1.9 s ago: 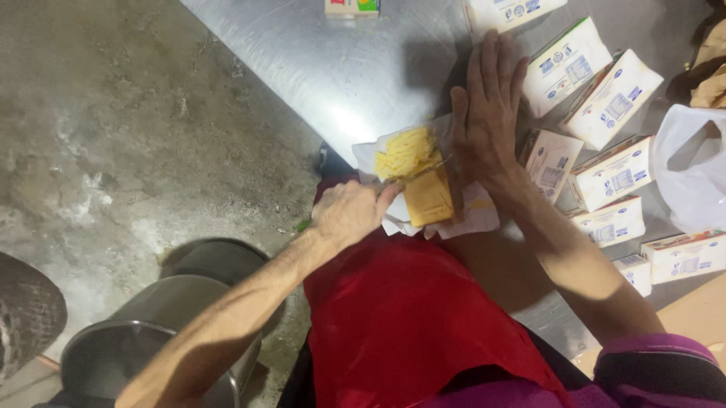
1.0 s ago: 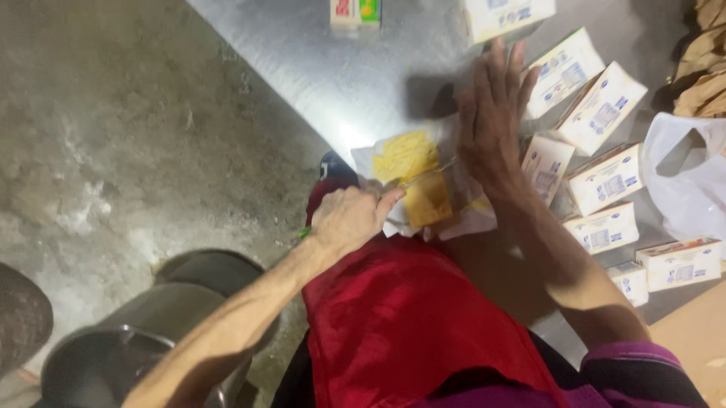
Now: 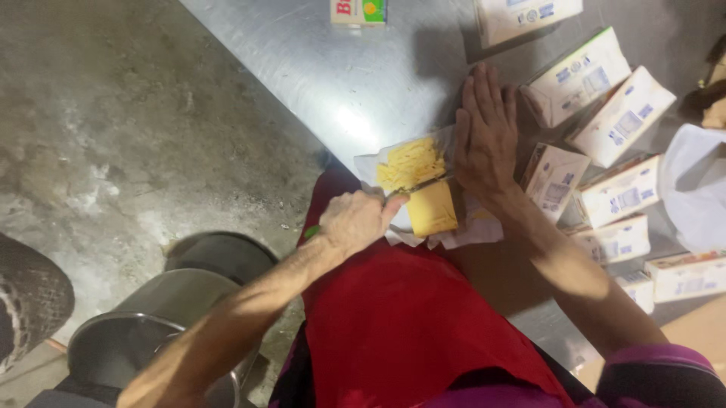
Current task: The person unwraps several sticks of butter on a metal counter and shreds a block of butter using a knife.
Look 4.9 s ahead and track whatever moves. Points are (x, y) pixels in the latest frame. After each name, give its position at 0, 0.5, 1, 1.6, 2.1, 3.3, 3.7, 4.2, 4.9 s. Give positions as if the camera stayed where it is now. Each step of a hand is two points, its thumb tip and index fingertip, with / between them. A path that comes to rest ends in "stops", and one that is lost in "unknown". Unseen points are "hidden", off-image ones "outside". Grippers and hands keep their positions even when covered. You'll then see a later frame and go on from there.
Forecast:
knife with green handle: (404, 193) (398, 204) (402, 209) (404, 211) (402, 210) (387, 188) (388, 177) (390, 187) (393, 195)
left hand: (401, 203)/(368, 225) (395, 214)/(371, 233) (400, 219)/(374, 234) (402, 221)/(371, 245) (400, 218)/(380, 239) (384, 201)/(398, 193) (386, 182)/(358, 198) (391, 191)/(359, 202) (384, 206)/(367, 222)
right hand: (464, 113)/(470, 80) (464, 117)/(472, 82) (455, 126)/(468, 95) (462, 127)/(467, 96) (463, 135)/(464, 104) (456, 100)/(457, 75) (454, 103)/(461, 80) (461, 115)/(464, 82) (448, 115)/(461, 82)

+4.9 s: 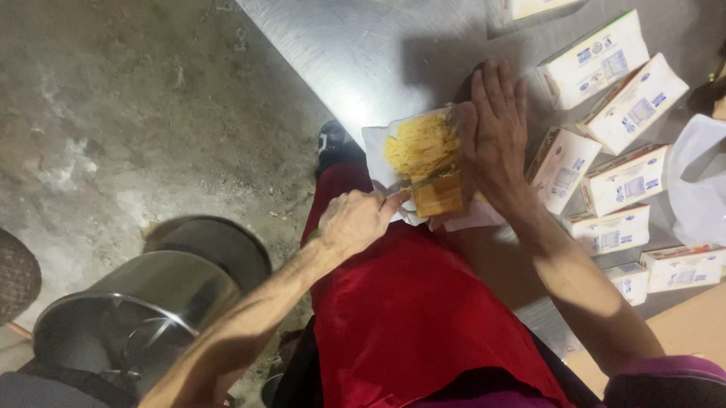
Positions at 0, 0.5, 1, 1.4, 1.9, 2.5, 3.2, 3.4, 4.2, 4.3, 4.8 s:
knife with green handle: (407, 188) (411, 192) (411, 194) (415, 193) (403, 188) (399, 181) (400, 180) (396, 181) (399, 176) (401, 175) (399, 170)
left hand: (399, 200)/(380, 216) (407, 205)/(386, 227) (410, 209)/(379, 229) (414, 201)/(390, 218) (403, 198)/(377, 217) (397, 190)/(360, 215) (402, 182)/(369, 193) (397, 190)/(364, 205) (399, 185)/(357, 202) (397, 186)/(358, 195) (401, 178)/(364, 195)
right hand: (468, 105)/(480, 72) (464, 103)/(474, 71) (475, 110)/(481, 81) (476, 106)/(478, 75) (480, 100)/(484, 70) (480, 103)/(487, 78) (481, 108)/(491, 77) (487, 102)/(498, 71) (491, 107)/(491, 86) (491, 105)/(493, 82) (483, 114)/(490, 84)

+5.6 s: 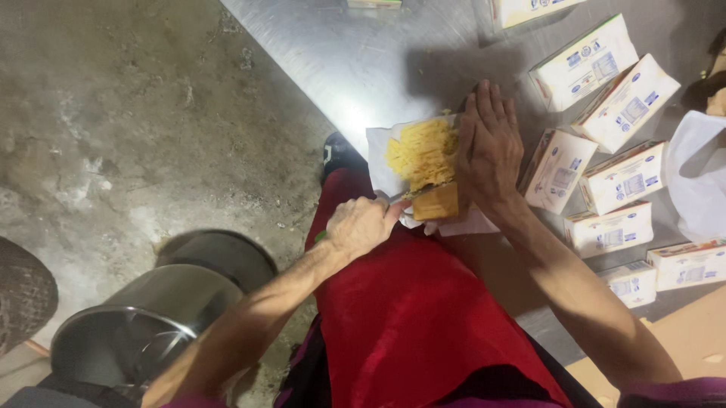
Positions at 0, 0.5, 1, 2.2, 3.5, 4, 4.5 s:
knife with green handle: (406, 196) (407, 189) (402, 193) (404, 191) (406, 196) (405, 186) (401, 181)
left hand: (405, 204)/(380, 212) (403, 194)/(380, 213) (397, 202)/(369, 222) (404, 191)/(375, 207) (407, 200)/(372, 217) (399, 190)/(374, 219) (399, 186)/(370, 205)

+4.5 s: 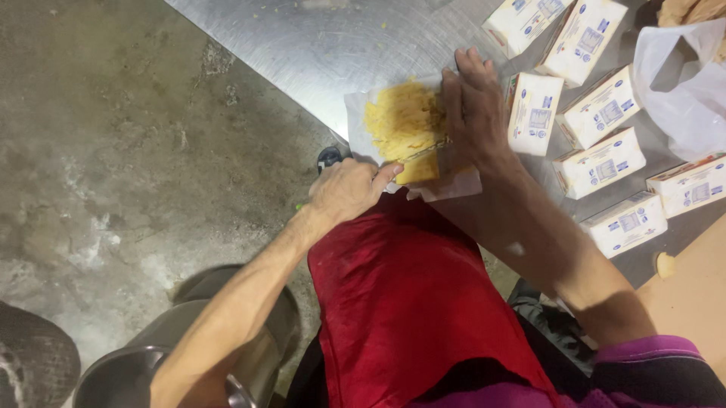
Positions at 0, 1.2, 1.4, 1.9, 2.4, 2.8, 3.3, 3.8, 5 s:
knife with green handle: (399, 162) (395, 171) (397, 171) (399, 173) (401, 174) (407, 181) (406, 182) (405, 173) (399, 182)
left hand: (398, 166)/(373, 193) (396, 176)/(361, 195) (398, 178)/(362, 196) (402, 175)/(370, 198) (401, 180)/(371, 199) (405, 186)/(381, 207) (409, 188)/(381, 205) (406, 178)/(372, 205) (402, 186)/(365, 200)
right hand: (450, 81)/(446, 74) (464, 102)/(459, 84) (466, 99)/(463, 78) (474, 96)/(466, 75) (464, 102)/(458, 81) (461, 98)/(455, 78) (464, 103)/(458, 87) (463, 98)/(453, 87) (473, 113)/(461, 99)

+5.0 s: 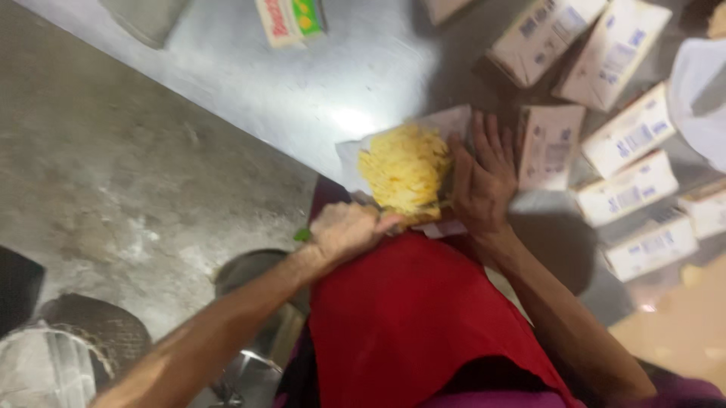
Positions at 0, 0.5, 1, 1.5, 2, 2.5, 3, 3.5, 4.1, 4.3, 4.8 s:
knife with green handle: (396, 213) (397, 209) (395, 212) (391, 209) (394, 206) (397, 201) (390, 194) (394, 191) (383, 173) (382, 170) (390, 165)
left hand: (397, 220)/(364, 230) (401, 216)/(361, 230) (398, 214)/(365, 222) (386, 220)/(355, 222) (390, 211)/(359, 213) (390, 209)/(359, 216) (388, 208)/(357, 211) (366, 216)/(352, 225) (355, 205)/(349, 215) (354, 204)/(354, 205) (364, 206)/(365, 205)
right hand: (465, 154)/(453, 135) (462, 153)/(450, 136) (460, 154)/(448, 135) (460, 153)/(451, 133) (462, 155)/(451, 135) (454, 141)/(459, 119) (463, 116)/(452, 101) (486, 192)/(523, 168) (434, 208)/(439, 198) (462, 188)/(468, 178) (406, 222)/(401, 207)

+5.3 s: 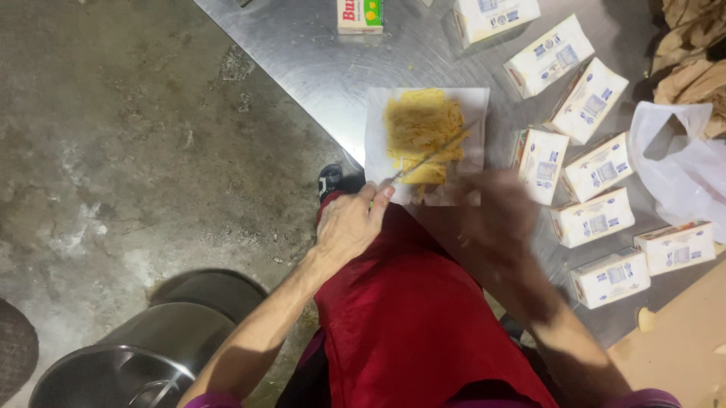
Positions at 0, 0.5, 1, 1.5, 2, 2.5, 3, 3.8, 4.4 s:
knife with green handle: (408, 170) (410, 194) (412, 193) (409, 192) (404, 198) (409, 198) (412, 210) stops
left hand: (386, 190)/(374, 197) (399, 203)/(374, 207) (398, 203)/(373, 213) (398, 204)/(372, 213) (394, 208)/(368, 220) (400, 209)/(372, 222) (403, 221)/(377, 228) stops
right hand: (446, 186)/(453, 177) (486, 111)/(494, 81) (483, 122)/(504, 94) (486, 126)/(499, 101) (484, 125)/(501, 98) (488, 130)/(503, 102) (486, 126)/(500, 99) (484, 137)/(490, 107) (489, 131)/(495, 107)

